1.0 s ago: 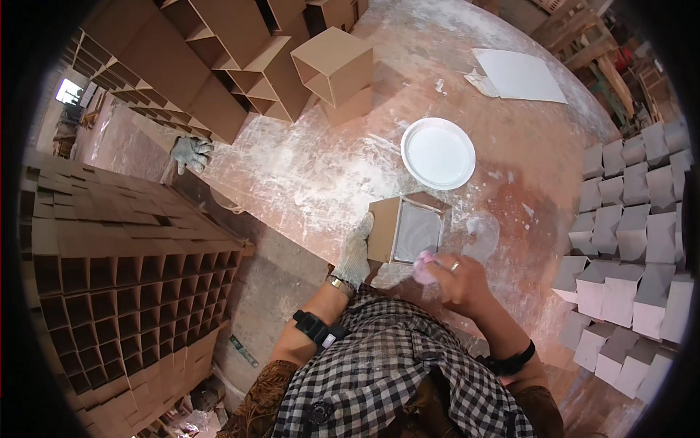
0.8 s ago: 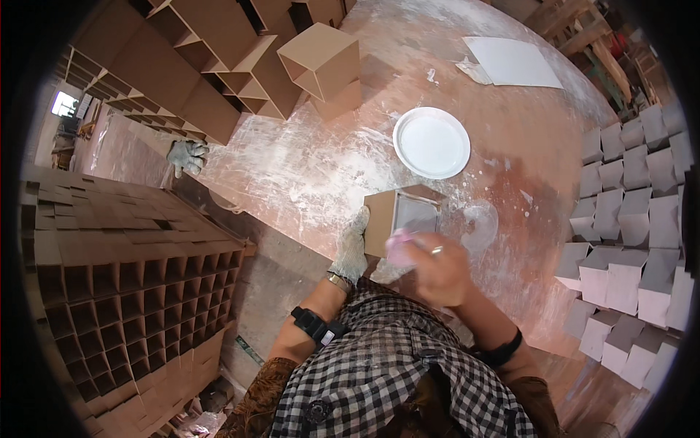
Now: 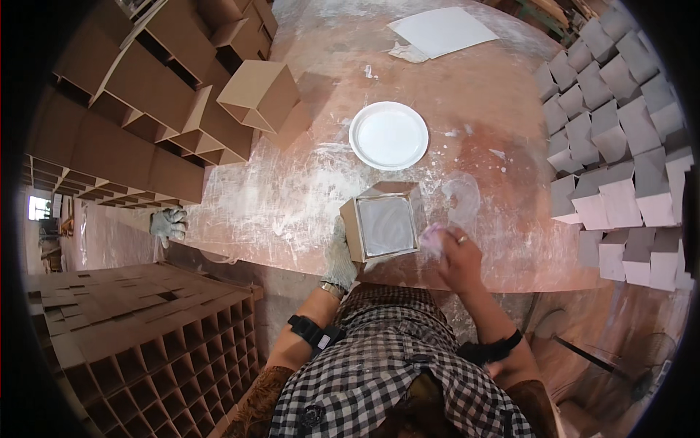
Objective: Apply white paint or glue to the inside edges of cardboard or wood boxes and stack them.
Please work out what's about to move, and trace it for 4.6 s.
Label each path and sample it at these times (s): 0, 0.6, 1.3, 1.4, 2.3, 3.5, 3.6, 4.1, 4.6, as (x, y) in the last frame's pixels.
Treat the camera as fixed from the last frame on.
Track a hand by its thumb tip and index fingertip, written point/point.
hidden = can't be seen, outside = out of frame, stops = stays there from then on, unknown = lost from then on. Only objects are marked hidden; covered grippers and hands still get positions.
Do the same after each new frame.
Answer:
small brown box with white-coated face: (380, 227) (381, 220) (385, 223) (385, 223) (389, 217) (390, 223) (390, 217) (397, 219) (391, 216)
pink cloth-wrapped applicator tool: (433, 241) (426, 249) (446, 237) (442, 232) (428, 198) (429, 214) (430, 210) (445, 252) (463, 242)
left hand: (337, 219)/(358, 217) (340, 213)/(360, 212) (341, 212)/(363, 212) (341, 212)/(363, 212) (372, 234)/(353, 210) (350, 211)/(373, 209) (359, 213)/(374, 210) (379, 216)/(376, 209) (352, 205)/(369, 210)
right hand: (442, 247)/(436, 233) (431, 254)/(427, 238) (444, 239)/(445, 226) (442, 227)/(443, 213) (424, 184)/(429, 178) (430, 201)/(426, 194) (432, 196)/(430, 194) (441, 235)/(441, 238) (468, 222)/(457, 222)

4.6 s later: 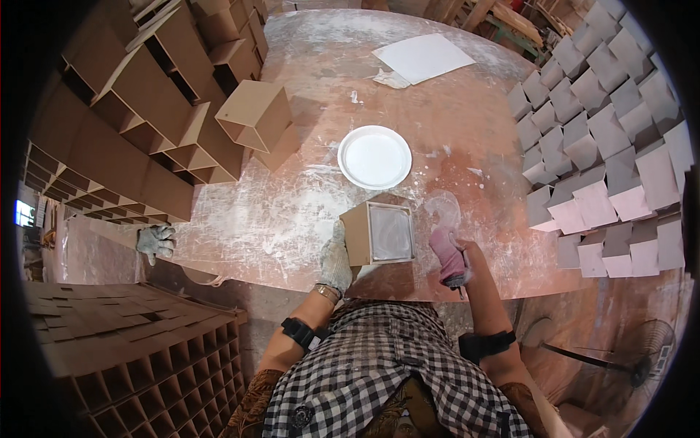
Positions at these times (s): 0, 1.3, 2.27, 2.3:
small brown box with white-coated face: (377, 233) (382, 247) (360, 235) (360, 233)
pink cloth-wrapped applicator tool: (447, 255) (424, 234) (406, 218) (405, 215)
left hand: (340, 223)/(356, 228) (361, 237)/(367, 245) (369, 262)/(365, 243) (371, 260)/(367, 241)
right hand: (451, 235)/(440, 236) (426, 235)/(427, 215) (407, 223)/(408, 203) (408, 222)/(408, 201)

